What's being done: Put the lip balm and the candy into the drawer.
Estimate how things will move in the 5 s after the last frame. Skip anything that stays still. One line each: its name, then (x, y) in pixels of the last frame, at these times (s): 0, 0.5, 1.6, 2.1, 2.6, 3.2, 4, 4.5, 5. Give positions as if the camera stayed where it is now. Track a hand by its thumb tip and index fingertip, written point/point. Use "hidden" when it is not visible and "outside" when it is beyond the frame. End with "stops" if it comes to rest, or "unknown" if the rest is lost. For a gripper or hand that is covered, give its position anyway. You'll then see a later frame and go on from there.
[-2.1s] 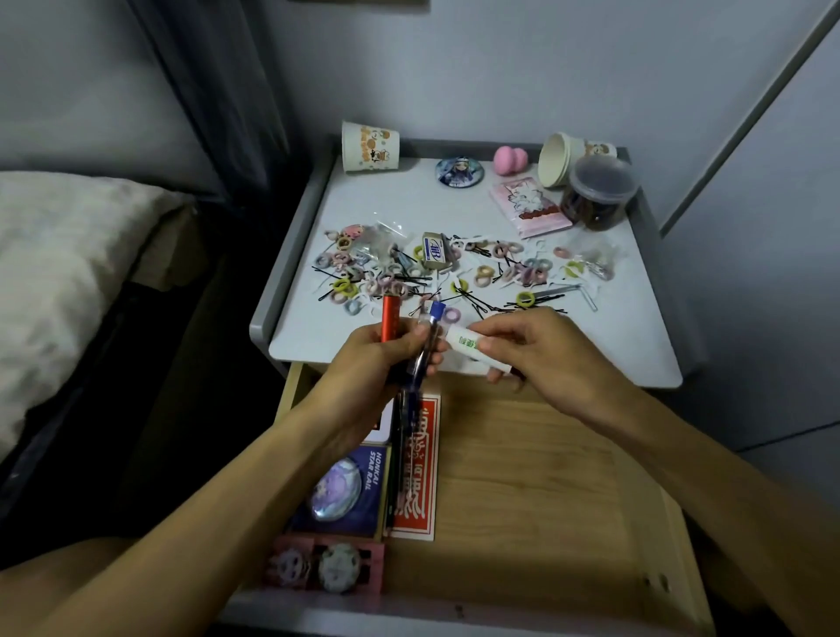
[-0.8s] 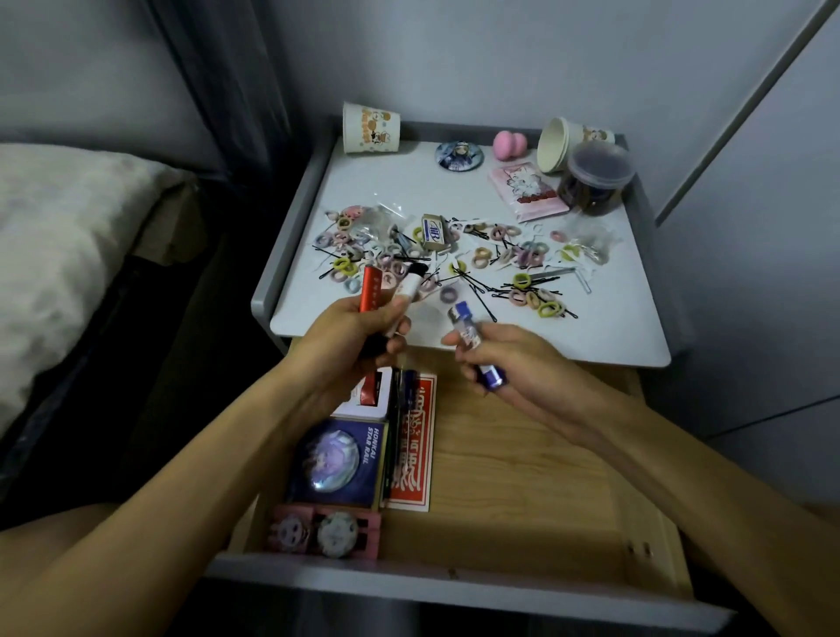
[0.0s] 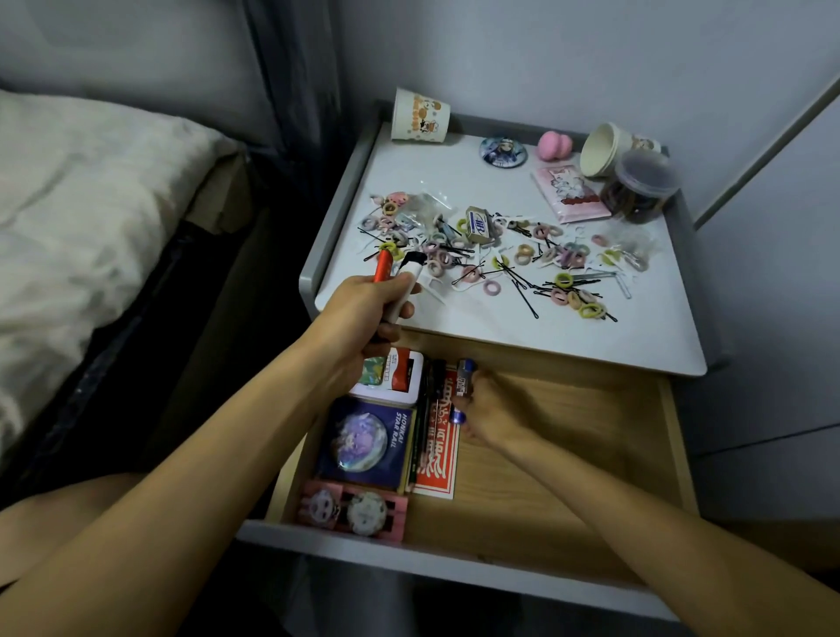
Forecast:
red lighter: (383, 268) (395, 273) (460, 328) (476, 396) (467, 393) stops
white lighter: (404, 284) (411, 294) (416, 291) (419, 280) (419, 307) (457, 374) (484, 399) stops
left hand: (410, 277)/(419, 292) (412, 264)/(428, 302) (441, 294)/(426, 321) (424, 273)/(434, 302) (420, 303)/(430, 318) (455, 375)/(448, 383) (371, 347)/(358, 344) (444, 286)/(434, 290) (474, 261)/(473, 247)
right hand: (453, 392)/(456, 398) (447, 396)/(458, 409) (470, 341)/(453, 343) (471, 406)/(476, 405) (465, 393)/(476, 398) (467, 371)/(455, 376) (482, 391)/(493, 395) (505, 354)/(500, 351) (572, 275)/(570, 268)

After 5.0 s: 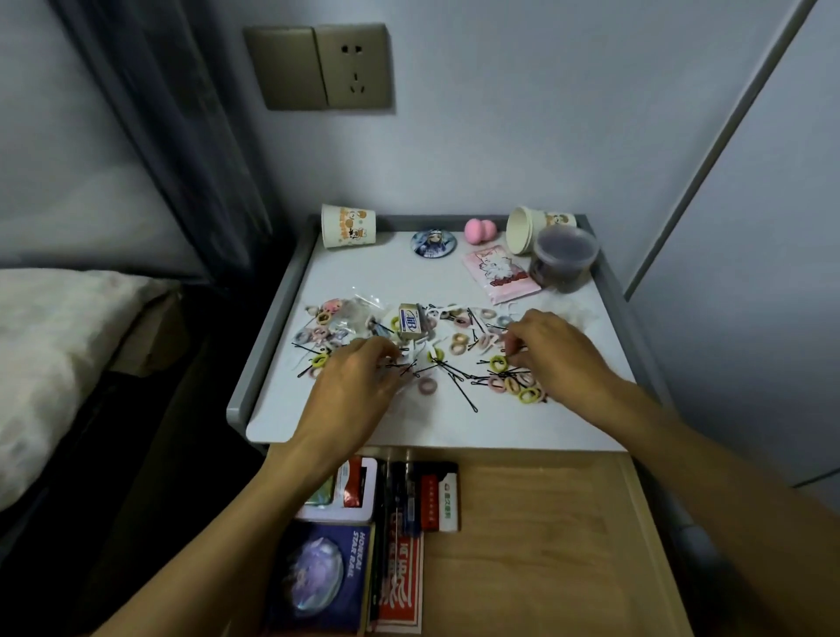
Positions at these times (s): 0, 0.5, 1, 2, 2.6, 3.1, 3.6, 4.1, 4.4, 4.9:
small block in blue and white wrapper: (411, 320) hidden hidden (333, 344) (345, 363) (390, 499) (394, 513) (387, 505) (390, 506) (381, 500)
silver hex keys: hidden hidden hidden (398, 320) (400, 292) (435, 481) (445, 506) (424, 496) (417, 496) (421, 508)
left hand: (399, 365)/(398, 349) (456, 341)/(440, 306) (396, 337)/(407, 330) (318, 346)/(325, 336) (352, 363)/(362, 354) (437, 505)/(417, 512) (429, 505)/(435, 523) (430, 498)/(433, 509) (430, 502)/(438, 501) (420, 507)/(417, 475)
right hand: (508, 356)/(506, 350) (576, 290)/(568, 292) (503, 338)/(511, 324) (416, 319)/(407, 314) (413, 289)/(417, 292) (420, 472)/(408, 486) (460, 465)/(441, 480) (444, 488)/(426, 477) (432, 491)/(430, 487) (456, 459)/(452, 461)

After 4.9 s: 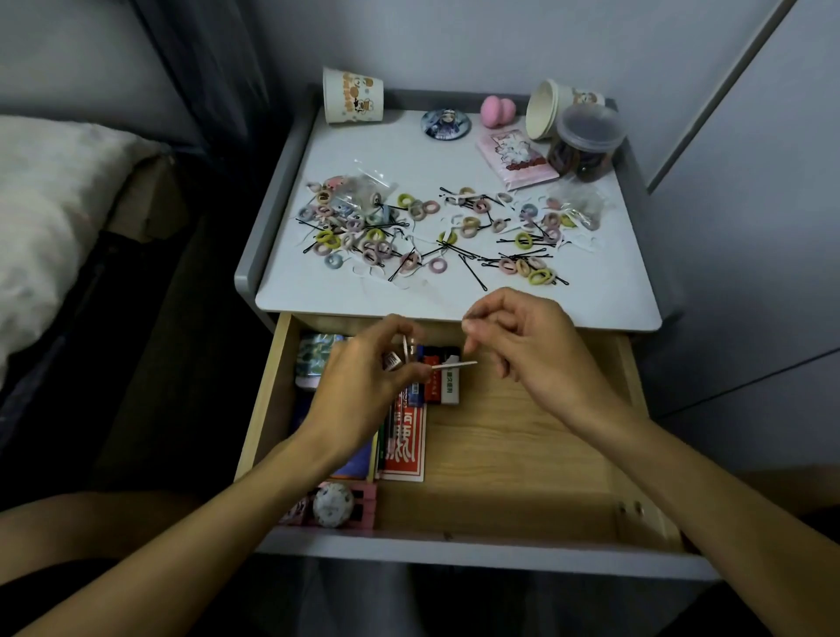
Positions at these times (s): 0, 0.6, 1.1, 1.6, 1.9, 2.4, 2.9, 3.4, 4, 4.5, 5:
small block in blue and white wrapper: (392, 361) (395, 366) (380, 363) (378, 361) hidden hidden hidden hidden hidden (411, 375) (483, 375)
silver hex keys: (433, 361) (427, 356) (428, 367) (428, 368) (431, 382) (474, 378) (467, 373) stops
left hand: (430, 368)/(427, 340) (436, 369)/(433, 373) (418, 358)/(418, 372) (417, 355)/(418, 375) (420, 367)/(418, 387) (407, 349)/(413, 357) (407, 342)/(415, 353) (409, 342)/(418, 351) (402, 346)/(414, 352) (420, 356)/(420, 350) (321, 343)/(289, 331)
right hand: (468, 321)/(464, 324) (442, 368)/(450, 362) (452, 363)/(453, 370) (446, 374)/(447, 374) (449, 399)/(451, 400) (483, 399)/(487, 401) (465, 389)/(466, 399) (471, 382)/(463, 390) (467, 367)/(462, 364) (416, 381)/(414, 373) (486, 380)/(484, 376)

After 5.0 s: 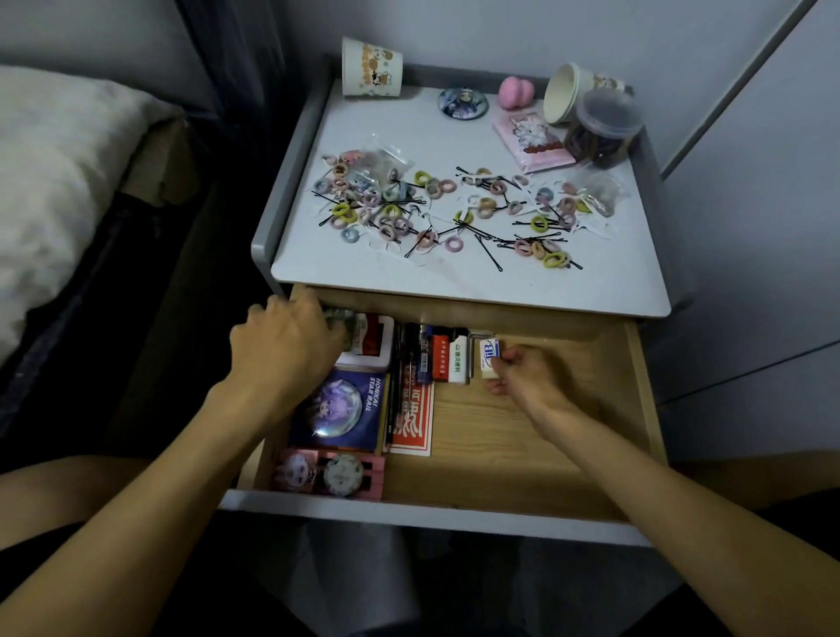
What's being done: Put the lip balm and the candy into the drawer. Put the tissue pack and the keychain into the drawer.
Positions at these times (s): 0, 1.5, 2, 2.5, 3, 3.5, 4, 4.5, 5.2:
pink tissue pack: (534, 141) (534, 141) (492, 139) (502, 109) (550, 148) (599, 181) (599, 157) (559, 188) (528, 245)
pink peach-shaped squishy: (516, 92) (516, 92) (516, 92) (516, 92) (516, 92) (516, 92) (527, 93) (551, 89) (533, 219)
small clear plastic bag: (379, 162) (379, 162) (383, 160) (389, 155) (424, 131) (457, 162) hidden hidden (455, 165)
left hand: (337, 317)/(303, 304) (419, 199)/(423, 198) (375, 162)/(354, 145) (386, 144)/(367, 114) (415, 130)/(401, 109) (440, 153)/(437, 130) (533, 83)/(518, 88) (572, 79)/(548, 66) (398, 204)/(383, 184)
right hand: (493, 361)/(491, 358) (544, 187)/(544, 171) (496, 142)/(498, 130) (496, 88)/(506, 79) (545, 118)/(540, 126) (598, 165)/(592, 159) (610, 137)/(601, 128) (572, 155)/(553, 144) (529, 199)/(515, 202)

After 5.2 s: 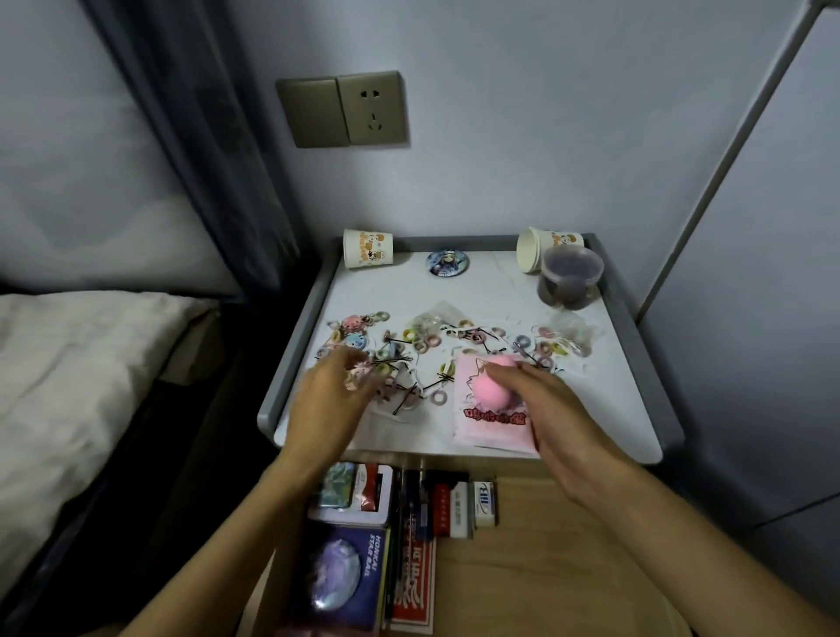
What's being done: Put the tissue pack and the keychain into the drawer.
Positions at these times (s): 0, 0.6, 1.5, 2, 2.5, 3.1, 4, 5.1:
pink tissue pack: (496, 405) (483, 397) (479, 401) (480, 407) (551, 626) (549, 545) (556, 534) (556, 542)
pink peach-shaped squishy: (495, 382) (482, 382) (478, 387) (486, 383) (547, 579) hidden hidden (584, 500)
pink character keychain: (353, 323) (357, 299) (363, 256) (377, 191) hidden hidden (434, 591) (422, 589)
blue character keychain: (356, 341) (360, 334) (365, 327) (377, 298) outside outside hidden (384, 621)
left hand: (379, 374)/(367, 355) (367, 331)/(354, 306) (354, 244)/(361, 257) (367, 165)/(384, 184) (433, 531)/(439, 531) (445, 510)/(452, 514) (454, 508)/(460, 509) (453, 509)/(457, 512)
right hand: (486, 368)/(478, 367) (475, 365)/(467, 361) (470, 371)/(462, 367) (485, 366)/(468, 363) (529, 567)/(519, 554) (544, 540)/(554, 501) (536, 550)/(565, 487) (551, 566)/(566, 493)

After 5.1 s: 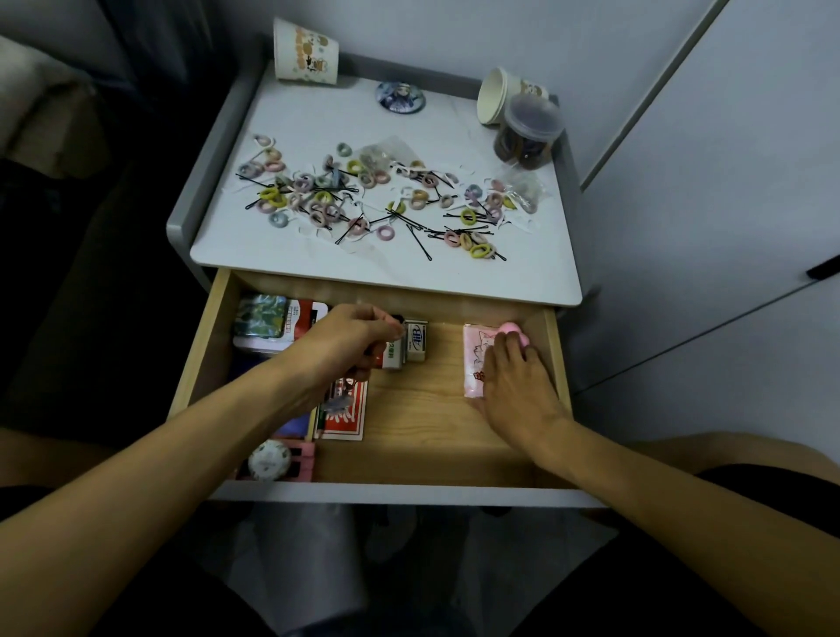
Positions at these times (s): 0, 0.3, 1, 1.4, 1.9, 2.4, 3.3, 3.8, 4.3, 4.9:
pink character keychain: (364, 396) (361, 395) (367, 385) (370, 380) (364, 373) (359, 379) (361, 383) stops
blue character keychain: (335, 403) (365, 398) (406, 386) (412, 342) (395, 363) (381, 387) (392, 392) stops
small clear plastic bag: (520, 188) (520, 188) (520, 188) (520, 188) (520, 188) (520, 188) (520, 188) (520, 188) (522, 168) (525, 141)
left hand: (399, 329)/(402, 331) (398, 331)/(404, 333) (351, 322)/(365, 293) (390, 353)/(382, 367) (383, 345)/(385, 357) (381, 348)/(385, 352) (362, 352)/(367, 344) (352, 338)/(366, 338) (370, 190)/(378, 186) (389, 153)/(380, 127)
right hand: (472, 391)/(494, 335) (498, 387)/(493, 338) (376, 369)/(368, 377) (395, 336)/(366, 320) (377, 369)/(380, 334) (370, 386)/(374, 382) (396, 381)/(392, 384) (417, 372)/(410, 364) (528, 197)/(514, 158) (508, 164)/(533, 118)

